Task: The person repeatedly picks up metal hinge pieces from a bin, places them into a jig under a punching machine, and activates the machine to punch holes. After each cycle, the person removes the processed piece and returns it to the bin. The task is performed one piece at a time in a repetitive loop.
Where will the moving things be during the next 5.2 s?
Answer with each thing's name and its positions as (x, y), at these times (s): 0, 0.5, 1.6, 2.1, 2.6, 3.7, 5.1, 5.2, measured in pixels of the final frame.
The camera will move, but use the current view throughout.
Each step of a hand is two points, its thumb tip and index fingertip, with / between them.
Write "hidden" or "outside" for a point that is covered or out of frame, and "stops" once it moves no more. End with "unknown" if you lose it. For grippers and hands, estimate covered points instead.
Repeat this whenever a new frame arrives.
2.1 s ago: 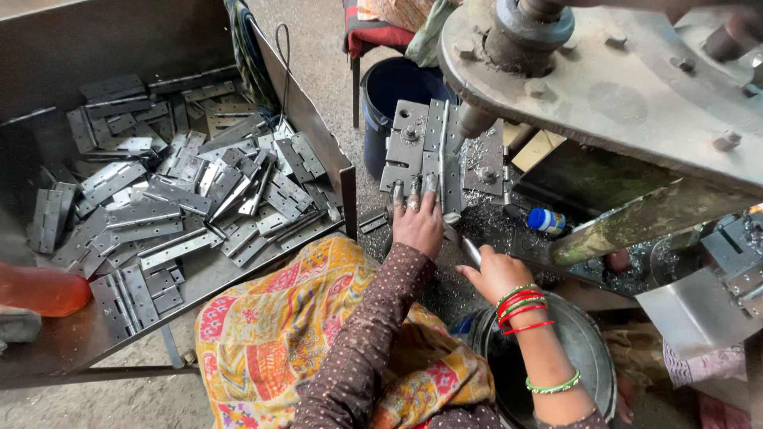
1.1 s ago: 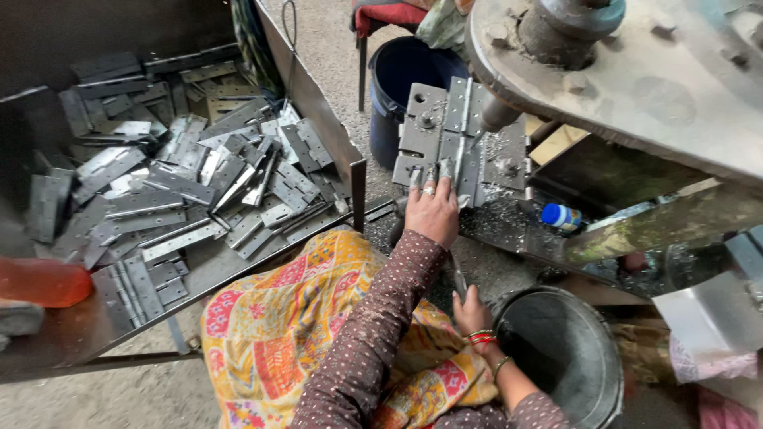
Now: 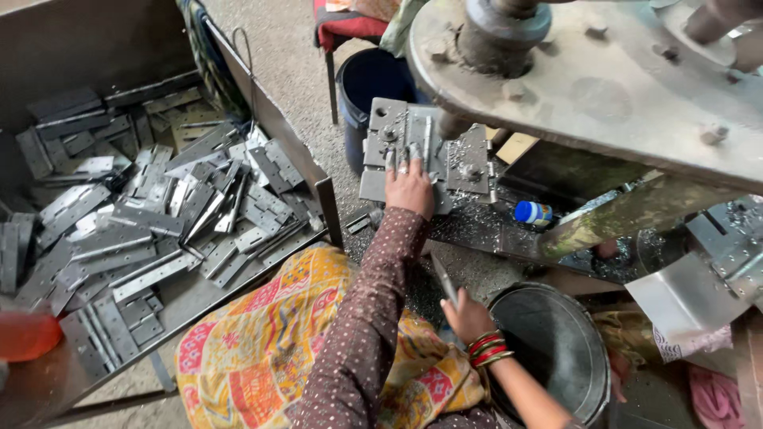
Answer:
metal lever handle: (445, 280) (438, 274) (427, 279) (446, 269) (443, 269) (438, 265) (428, 276) (427, 276)
steel hinge: (424, 143) (420, 155) (408, 153) (423, 138) (419, 130) (428, 195) (411, 171) (411, 168)
left hand: (423, 181)/(420, 178) (410, 179)/(410, 175) (405, 177)/(396, 165) (421, 176)/(412, 174) (410, 166)/(410, 164) (410, 220)/(421, 201) (414, 200)/(403, 177) (413, 199)/(402, 177)
right hand: (444, 299)/(457, 299) (441, 303)/(455, 306) (430, 302)/(439, 303) (442, 291)/(461, 293) (442, 291)/(462, 295) (439, 290)/(454, 289) (431, 299)/(440, 296) (433, 299)/(441, 297)

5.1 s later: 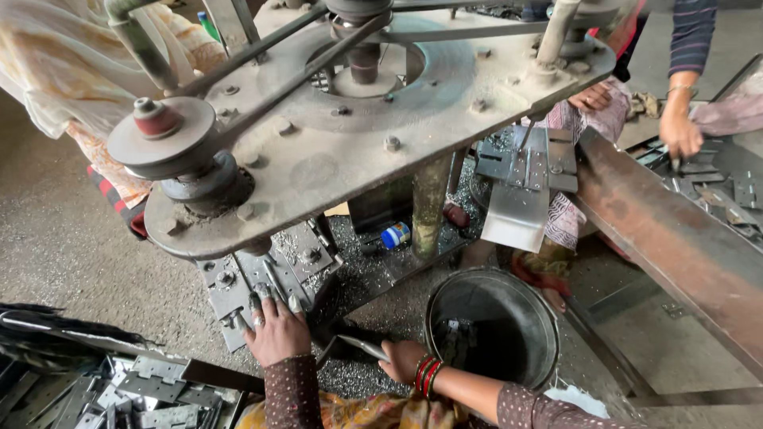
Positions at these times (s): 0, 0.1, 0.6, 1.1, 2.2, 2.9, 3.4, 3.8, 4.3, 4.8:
metal lever handle: (364, 347) (363, 346) (363, 347) (352, 335) (373, 334) (374, 331) (372, 319) (373, 326) (378, 332) (373, 317)
steel hinge: (274, 286) (272, 285) (274, 289) (273, 290) (276, 276) (269, 261) (264, 246) (262, 245) (261, 243) (245, 245)
left hand: (294, 307)/(273, 295) (292, 307)/(272, 296) (292, 314)/(274, 308) (289, 314)/(275, 308) (287, 300)/(279, 292) (282, 284)/(275, 276) (282, 276)/(277, 267) (276, 276)/(272, 270) (268, 270)/(264, 264) (210, 412)/(187, 403)
right hand: (379, 363)/(386, 353) (381, 362)/(388, 353) (381, 366)/(388, 358) (371, 358)/(381, 344) (384, 348)/(394, 338) (383, 344)/(393, 333) (388, 339)/(405, 330) (385, 343)/(395, 338) (387, 345)/(397, 335) (387, 341)/(401, 332)

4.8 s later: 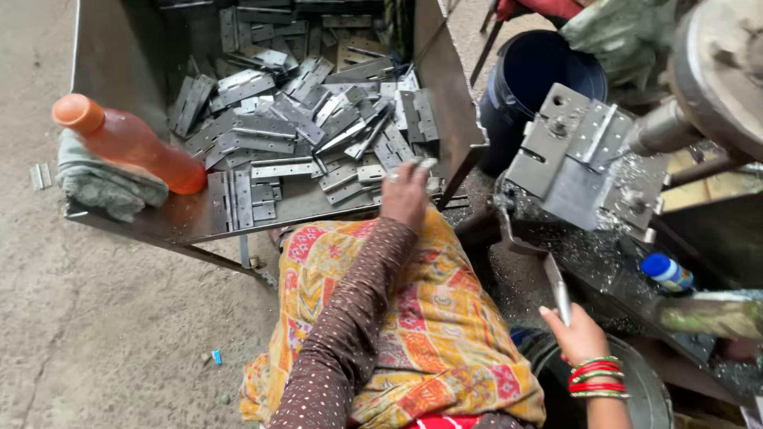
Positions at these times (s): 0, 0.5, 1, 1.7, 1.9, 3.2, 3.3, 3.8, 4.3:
metal lever handle: (558, 290) (560, 284) (557, 279) (550, 285) (545, 283) (544, 285) (543, 284) (523, 290) (516, 293)
steel hinge: hidden hidden (377, 159) (400, 170) (441, 151) (577, 188) (579, 186) (578, 179) (576, 162)
left hand: (428, 186)/(429, 164) (360, 163)/(341, 139) (359, 181)/(356, 163) (379, 183)/(383, 167) (418, 174)/(410, 153) (569, 216)/(559, 202) (565, 213)/(558, 200) (548, 209)/(549, 197) (554, 197)/(554, 185)
right hand: (544, 315)/(556, 325) (547, 304)/(560, 317) (541, 298)/(554, 312) (536, 304)/(550, 313) (532, 304)/(549, 314) (531, 306)/(551, 318) (531, 307)/(550, 318) (513, 305)/(525, 310) (511, 306)/(524, 311)

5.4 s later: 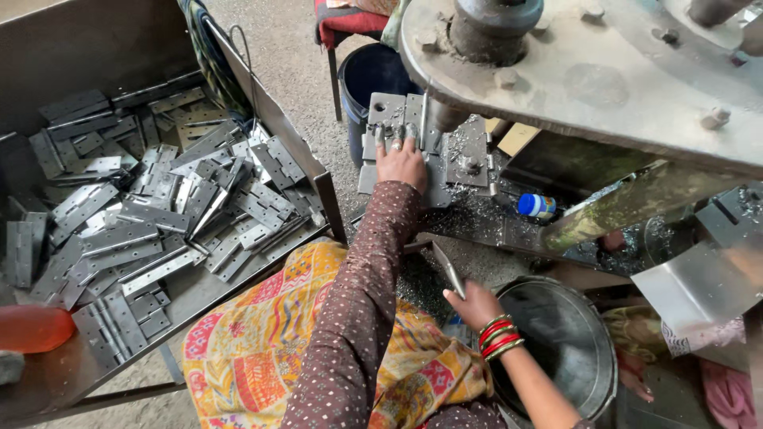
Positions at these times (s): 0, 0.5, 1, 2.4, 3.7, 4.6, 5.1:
metal lever handle: (449, 271) (451, 269) (448, 267) (435, 280) (437, 279) (443, 274) (455, 263)
steel hinge: (422, 124) (424, 127) (442, 204) (418, 173) (419, 136) (425, 121) (420, 118)
left hand: (415, 160)/(414, 161) (415, 171)/(418, 171) (427, 219)/(430, 209) (414, 200)/(408, 189) (415, 173)/(413, 166) (412, 188)/(413, 174) (288, 228)/(257, 200)
right hand: (448, 292)/(466, 300) (449, 291)/(468, 289) (445, 289)/(463, 293) (437, 293)/(450, 291) (436, 297)/(448, 300) (439, 294)/(449, 293) (448, 287)/(463, 291)

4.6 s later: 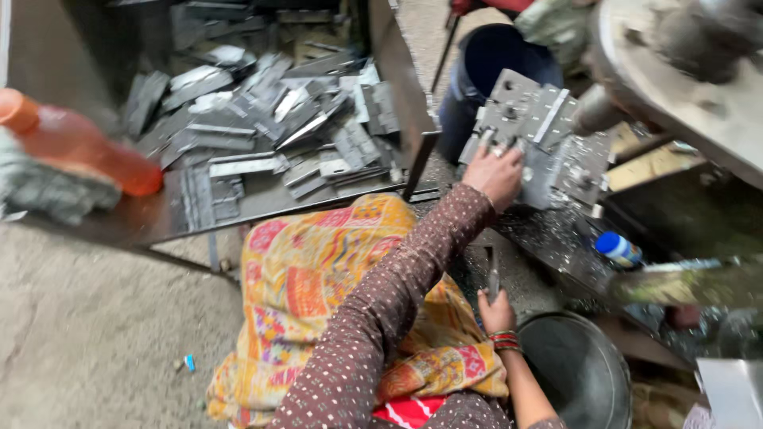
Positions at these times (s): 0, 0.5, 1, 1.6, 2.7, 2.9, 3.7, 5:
metal lever handle: (492, 275) (516, 268) (518, 265) (514, 275) (498, 274) (490, 281) (494, 281) (500, 281)
steel hinge: (355, 144) (347, 136) (343, 135) (392, 143) (529, 165) (533, 173) (534, 155) (550, 124)
left hand: (512, 178)/(519, 165) (371, 173)/(354, 136) (362, 151)/(358, 141) (361, 152)/(351, 137) (504, 200)/(507, 186) (505, 200)/(507, 186) (512, 188)/(513, 176) (523, 159)/(522, 160)
right hand: (482, 292)/(491, 295) (500, 287)/(512, 298) (505, 284)/(515, 296) (497, 288)/(515, 299) (489, 293)/(500, 300) (477, 295)/(490, 301) (485, 296)/(496, 302) (490, 294)/(502, 300)

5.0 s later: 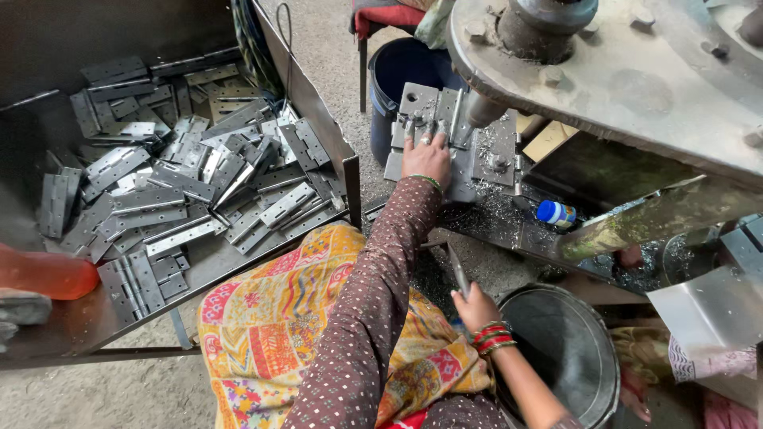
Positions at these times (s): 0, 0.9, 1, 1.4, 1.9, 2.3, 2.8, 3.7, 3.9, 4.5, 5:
metal lever handle: (459, 272) (462, 262) (463, 262) (462, 262) (452, 269) (460, 263) (459, 264) (453, 271) (451, 271) (465, 253) (464, 247)
steel hinge: (454, 119) (425, 163) (426, 168) (447, 172) (451, 156) (449, 146) (449, 143) (454, 114) (452, 112) (457, 105) (457, 105)
left hand: (442, 155)/(442, 157) (455, 179)/(452, 168) (442, 184)/(445, 159) (442, 202)/(437, 177) (443, 190)/(438, 172) (443, 175)/(439, 166) (442, 177)/(438, 171) (443, 156)/(441, 152) (437, 172)/(436, 167) (282, 202)/(278, 179) (290, 204)/(291, 188)
right hand: (453, 288)/(467, 289) (457, 285)/(474, 290) (456, 285)/(475, 290) (456, 287)/(472, 290) (446, 287)/(459, 286) (457, 286)/(474, 291) (457, 288)/(472, 291) (448, 288)/(461, 293) (443, 285)/(456, 285) (458, 276)/(471, 283) (456, 271)/(469, 278)

